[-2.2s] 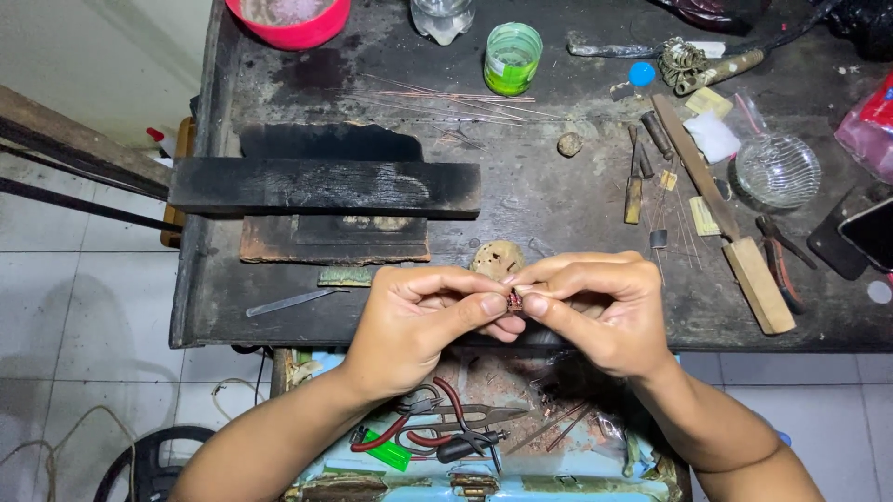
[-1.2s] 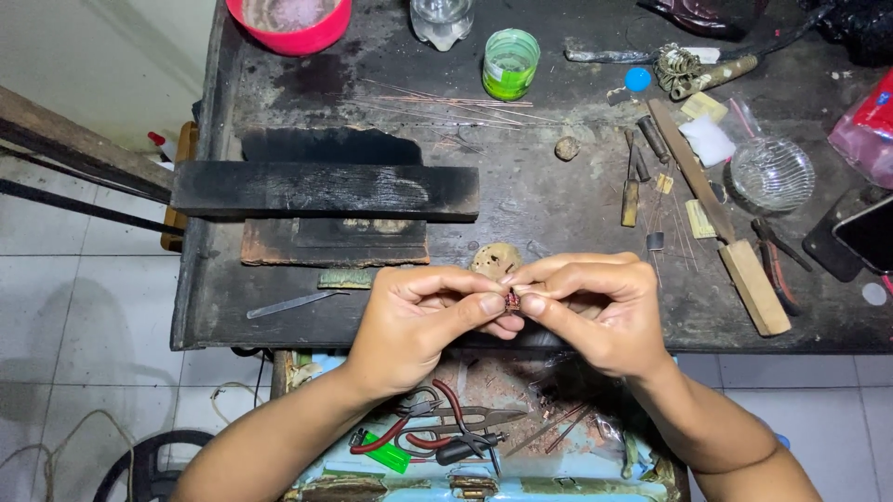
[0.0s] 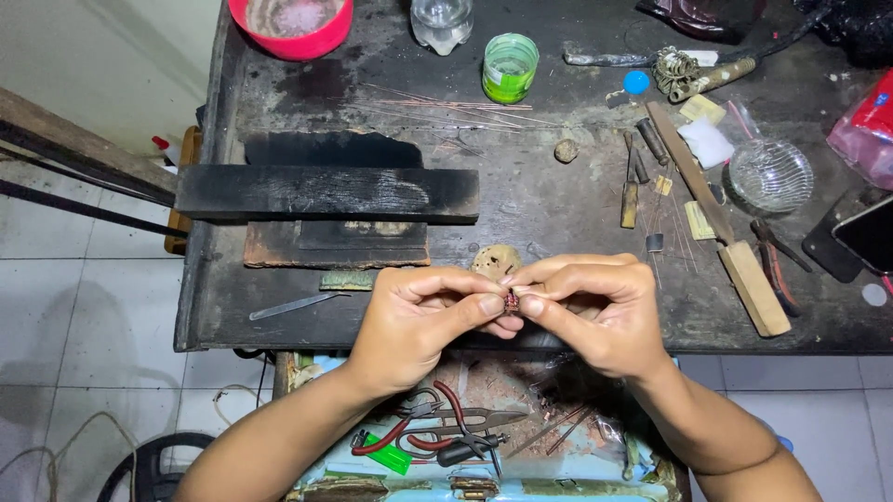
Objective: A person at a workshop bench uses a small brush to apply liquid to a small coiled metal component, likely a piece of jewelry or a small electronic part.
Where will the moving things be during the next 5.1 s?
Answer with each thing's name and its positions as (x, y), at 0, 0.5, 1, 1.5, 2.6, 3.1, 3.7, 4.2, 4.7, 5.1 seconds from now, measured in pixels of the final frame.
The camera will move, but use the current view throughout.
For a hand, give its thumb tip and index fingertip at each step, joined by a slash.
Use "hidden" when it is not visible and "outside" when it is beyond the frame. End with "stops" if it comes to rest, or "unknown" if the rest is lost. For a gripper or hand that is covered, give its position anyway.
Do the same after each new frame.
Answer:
small curved copper coil piece: (511, 301) (508, 293) (520, 285) (514, 297) (511, 281) (502, 276) (512, 299) (510, 298) (515, 305) (514, 306)
left hand: (498, 305)/(504, 294) (478, 283)/(494, 258) (491, 314)/(515, 288) (497, 307)/(523, 302) (482, 287)/(511, 281) (493, 291)/(488, 265) (490, 307)/(486, 291) (489, 306)/(487, 290) (501, 308)/(503, 293) (507, 316)/(511, 299)
right hand: (518, 301)/(526, 312) (513, 301)/(526, 294) (509, 302)/(534, 273) (501, 340)/(559, 263) (496, 321)/(551, 246) (529, 285)/(536, 264) (528, 309)/(536, 299) (532, 310)/(540, 300) (529, 316)/(540, 306) (525, 310)/(525, 295)

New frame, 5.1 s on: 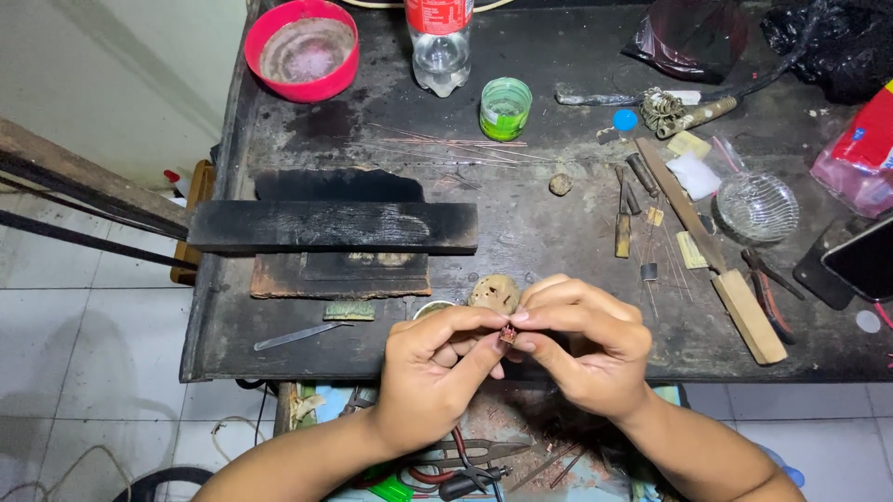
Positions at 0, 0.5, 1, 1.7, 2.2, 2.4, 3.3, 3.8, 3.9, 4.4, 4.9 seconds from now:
small curved copper coil piece: (508, 333) (513, 331) (512, 340) (512, 344) (513, 343) (512, 339) (510, 336) (511, 336) (513, 334) (509, 311) (505, 308)
left hand: (502, 343)/(506, 326) (498, 345)/(497, 336) (499, 347)/(498, 341) (497, 350)/(496, 347) (496, 349)/(496, 345) (496, 347)/(496, 344) (495, 342)/(496, 342) (498, 342)/(495, 339) (494, 339)/(496, 330) (483, 339)/(484, 310) (490, 332)/(481, 302)
right hand: (518, 337)/(518, 323) (523, 334)/(523, 328) (518, 351)/(532, 339) (522, 356)/(531, 347) (519, 355)/(532, 346) (521, 354)/(530, 344) (518, 349)/(527, 340) (515, 349)/(527, 336) (513, 346)/(533, 336) (499, 334)/(522, 318) (514, 321)/(539, 299)

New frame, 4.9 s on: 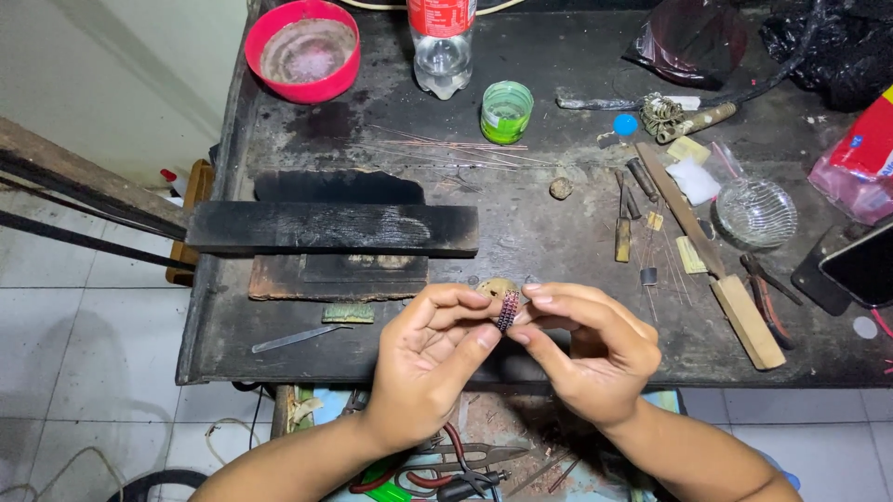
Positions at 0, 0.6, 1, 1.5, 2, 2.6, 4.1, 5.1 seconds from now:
small curved copper coil piece: (508, 311) (507, 311) (505, 307) (490, 305) (498, 319) (490, 313) (492, 319) (529, 331)
left hand: (492, 335)/(484, 305) (493, 338)/(485, 309) (497, 336)/(485, 303) (481, 311)/(488, 299) (492, 324)/(492, 311) (489, 319)/(471, 288) (468, 308)/(492, 287) (467, 326)/(493, 314)
right hand: (516, 324)/(541, 302) (523, 326)/(551, 299) (526, 318)/(545, 293) (517, 307)/(514, 293) (524, 313)/(523, 315) (524, 317)/(526, 312) (495, 339)/(510, 292) (531, 342)/(568, 333)

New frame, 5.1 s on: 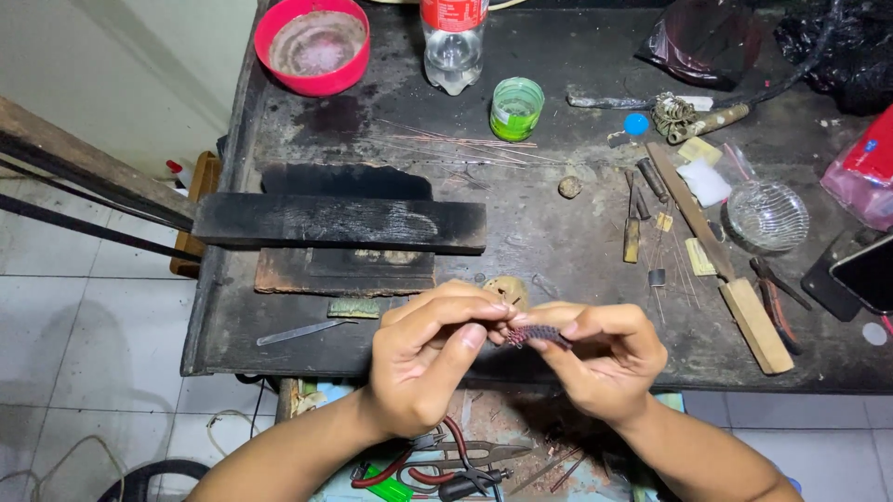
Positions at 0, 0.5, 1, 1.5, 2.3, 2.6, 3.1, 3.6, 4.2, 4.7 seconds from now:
small curved copper coil piece: (537, 333) (538, 340) (550, 311) (561, 267) (556, 265) (558, 265) (552, 267) (552, 269) (562, 345) (526, 346)
thin red-handled brush: hidden hidden (447, 339) (447, 339) (442, 345) (435, 344) (427, 344) (423, 341) (424, 338) (433, 339)
left hand: (476, 327)/(502, 316) (482, 336)/(503, 322) (435, 299)/(436, 269) (416, 362)/(393, 320) (408, 354)/(410, 352) (404, 349)/(406, 351) (406, 348)/(408, 350) (405, 347)/(407, 345) (409, 348)/(409, 348) (411, 348)/(413, 350)
right hand: (538, 344)/(576, 336) (539, 349)/(576, 341) (549, 311)/(588, 306) (559, 271)/(594, 257) (555, 267)/(588, 255) (558, 268)/(586, 257) (554, 270)/(581, 262) (550, 272)/(581, 257) (558, 356)/(571, 341) (526, 358)/(535, 334)

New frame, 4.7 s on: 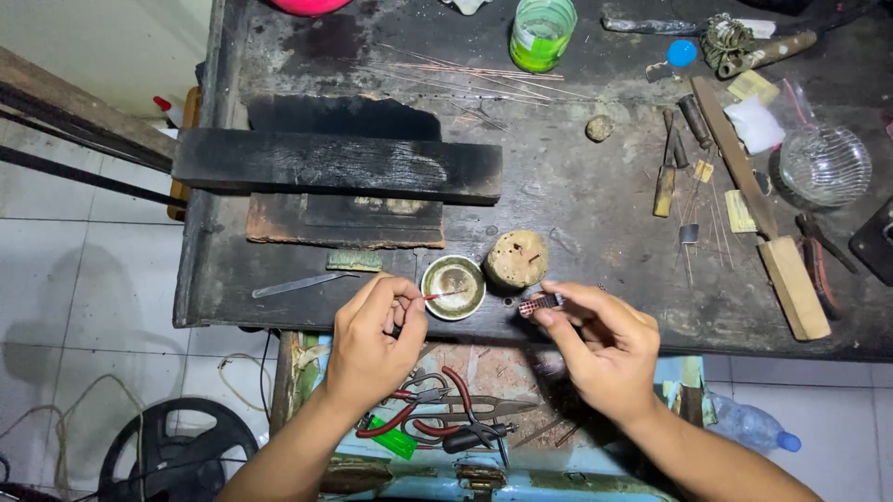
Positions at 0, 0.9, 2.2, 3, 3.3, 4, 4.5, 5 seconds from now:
small curved copper coil piece: (540, 303) (527, 331) (525, 332) (526, 331) (526, 331) (523, 318) stops
thin red-handled brush: (440, 294) (462, 333) (465, 334) (466, 335) (466, 335) (437, 294) stops
left hand: (415, 301)/(417, 303) (431, 345)/(432, 343) (432, 343)/(437, 337) (429, 341)/(436, 335) (429, 343)/(436, 336) (414, 305)/(415, 309) stops
right hand: (539, 315)/(551, 290) (532, 331)/(536, 325) (539, 330)/(532, 325) (536, 331)/(533, 325) (536, 329)/(534, 326) (530, 323)/(536, 310) (523, 324)/(535, 307) (522, 326)/(533, 308)

